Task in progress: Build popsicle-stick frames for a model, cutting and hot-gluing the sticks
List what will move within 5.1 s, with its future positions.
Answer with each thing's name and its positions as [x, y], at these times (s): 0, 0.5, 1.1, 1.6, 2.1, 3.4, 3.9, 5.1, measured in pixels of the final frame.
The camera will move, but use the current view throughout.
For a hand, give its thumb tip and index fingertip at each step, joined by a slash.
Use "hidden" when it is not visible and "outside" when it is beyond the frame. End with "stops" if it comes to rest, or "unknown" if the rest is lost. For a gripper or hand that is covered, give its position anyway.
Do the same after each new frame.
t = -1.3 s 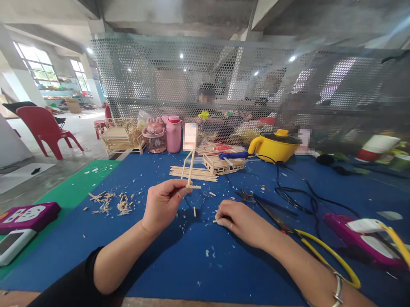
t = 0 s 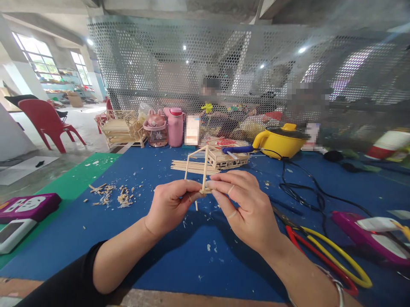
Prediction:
wooden stick frame: [199, 169] [198, 168] [200, 170] [198, 169] [196, 167] [199, 168] [196, 166] [196, 156]
short wooden stick piece: [208, 188] [209, 189] [208, 192] [212, 189] [209, 188] [212, 189] [209, 186] [216, 169]
left hand: [201, 192]/[203, 191] [201, 192]/[203, 190] [203, 194]/[204, 193] [203, 193]/[205, 191] [200, 191]/[202, 190] [201, 192]/[204, 190] [200, 190]/[202, 189] [211, 178]/[210, 178]
right hand: [217, 191]/[207, 187] [224, 197]/[211, 176] [211, 194]/[206, 190] [214, 200]/[215, 174] [216, 196]/[210, 184] [218, 195]/[211, 183] [225, 180]/[225, 180] [239, 175]/[233, 185]

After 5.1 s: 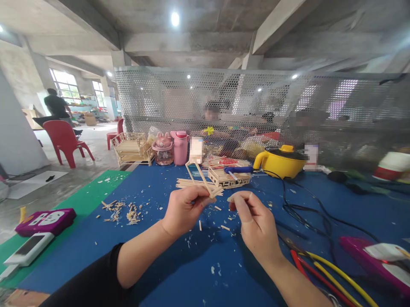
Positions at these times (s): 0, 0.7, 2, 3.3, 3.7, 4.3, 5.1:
wooden stick frame: [199, 178] [201, 188] [211, 190] [209, 189] [208, 188] [212, 189] [187, 182]
short wooden stick piece: [215, 192] [213, 201] [222, 210] [220, 207] [218, 205] [221, 209] [200, 203]
left hand: [212, 199]/[212, 199] [211, 208]/[211, 210] [216, 216]/[217, 215] [215, 213]/[216, 214] [213, 212]/[214, 213] [216, 215]/[216, 216] [197, 188]/[195, 188]
right hand: [236, 196]/[232, 205] [238, 201]/[230, 189] [225, 217]/[222, 197] [232, 198]/[237, 199] [242, 203]/[233, 206] [219, 214]/[217, 207] [228, 200]/[225, 197]

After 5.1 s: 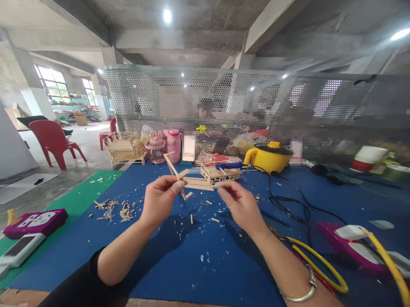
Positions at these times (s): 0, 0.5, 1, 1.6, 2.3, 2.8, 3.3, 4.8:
wooden stick frame: [177, 177] [177, 177] [193, 200] [201, 204] [197, 195] [200, 198] [197, 199] [194, 199]
short wooden stick piece: [188, 195] [186, 200] [201, 221] [200, 228] [196, 224] [198, 229] [201, 226] [197, 230]
short wooden stick piece: [192, 218] [193, 213] [226, 160] [211, 184] [206, 190] stops
left hand: [186, 182]/[184, 182] [186, 184]/[185, 183] [198, 177]/[195, 180] [202, 189]/[202, 189] [201, 196]/[204, 198] [201, 197]/[205, 201] [202, 199]/[200, 196] [198, 198]/[199, 192]
right hand: [215, 192]/[214, 190] [199, 210]/[198, 216] [227, 168]/[226, 166] [216, 190]/[215, 188] [213, 198]/[212, 197] [212, 200]/[212, 199] [210, 198]/[213, 199] [207, 196]/[212, 195]

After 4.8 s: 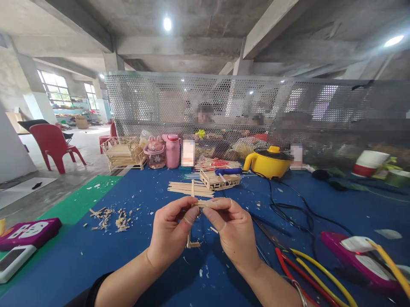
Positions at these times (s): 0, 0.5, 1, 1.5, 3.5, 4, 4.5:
wooden stick frame: [192, 210] [193, 201] [194, 202] [192, 202] [179, 192] [182, 189] [187, 192]
red and yellow scissors: [288, 255] [288, 255] [288, 255] [288, 255] hidden [218, 246] [209, 249]
short wooden stick piece: [195, 244] [192, 236] [191, 240] [190, 240] [181, 225] [185, 223] hidden
short wooden stick piece: [202, 203] [203, 205] [202, 204] [203, 205] hidden [194, 198] [200, 206]
left hand: [196, 209]/[197, 202] [197, 211]/[199, 204] [196, 209]/[198, 202] [196, 210]/[199, 203] [183, 196]/[185, 188] [186, 205]/[188, 196] [191, 211]/[194, 206]
right hand: [205, 208]/[210, 206] [204, 208]/[202, 203] [203, 208]/[201, 209] [204, 207]/[204, 213] unknown

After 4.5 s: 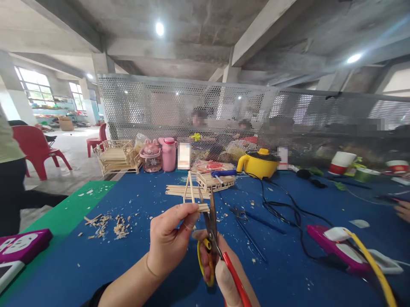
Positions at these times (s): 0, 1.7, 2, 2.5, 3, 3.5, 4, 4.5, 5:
wooden stick frame: [191, 194] [188, 193] [200, 199] [204, 217] [202, 213] [202, 214] [199, 211] [197, 207] [197, 207]
red and yellow scissors: [215, 247] [231, 244] [245, 219] [241, 213] [238, 212] [238, 212] [236, 233] [218, 250] [220, 251]
short wooden stick piece: hidden hidden hidden [210, 251] [209, 244] [211, 245] [211, 237] [207, 238] [204, 240]
short wooden stick piece: [204, 207] [201, 206] [211, 216] [209, 216] [207, 213] [206, 211] [205, 208] [205, 210] [207, 211]
left hand: [195, 213]/[198, 207] [193, 215]/[198, 210] [203, 222]/[209, 219] [206, 225]/[207, 212] [209, 221]/[212, 215] [209, 222]/[212, 217] [203, 212]/[203, 207] [204, 214]/[204, 209] [204, 216]/[206, 213]
right hand: [215, 257]/[194, 235] [214, 242]/[208, 229] [217, 217]/[222, 196] [212, 213]/[219, 199] [210, 212]/[219, 199] [211, 215]/[218, 200] [224, 233]/[216, 219] [220, 257]/[200, 244] [223, 255]/[205, 249]

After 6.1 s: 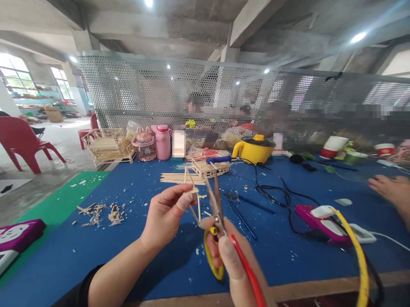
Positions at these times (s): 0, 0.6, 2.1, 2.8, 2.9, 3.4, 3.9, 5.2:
wooden stick frame: [193, 195] [188, 196] [196, 189] [194, 188] [195, 188] [192, 180] [191, 180] [194, 186]
red and yellow scissors: [222, 232] [244, 207] stops
left hand: [193, 194]/[193, 188] [188, 189]/[188, 184] [195, 194]/[196, 188] [194, 194]/[195, 191] [193, 193]/[194, 190] [192, 195]/[193, 192] [195, 200]/[198, 197] [195, 195]/[196, 192]
right hand: [218, 230]/[207, 220] [243, 199]/[236, 190] [199, 194]/[199, 194] [196, 196]/[197, 197] [196, 195]/[196, 196] [204, 200]/[203, 186] [203, 199]/[200, 190] [203, 200]/[202, 193]

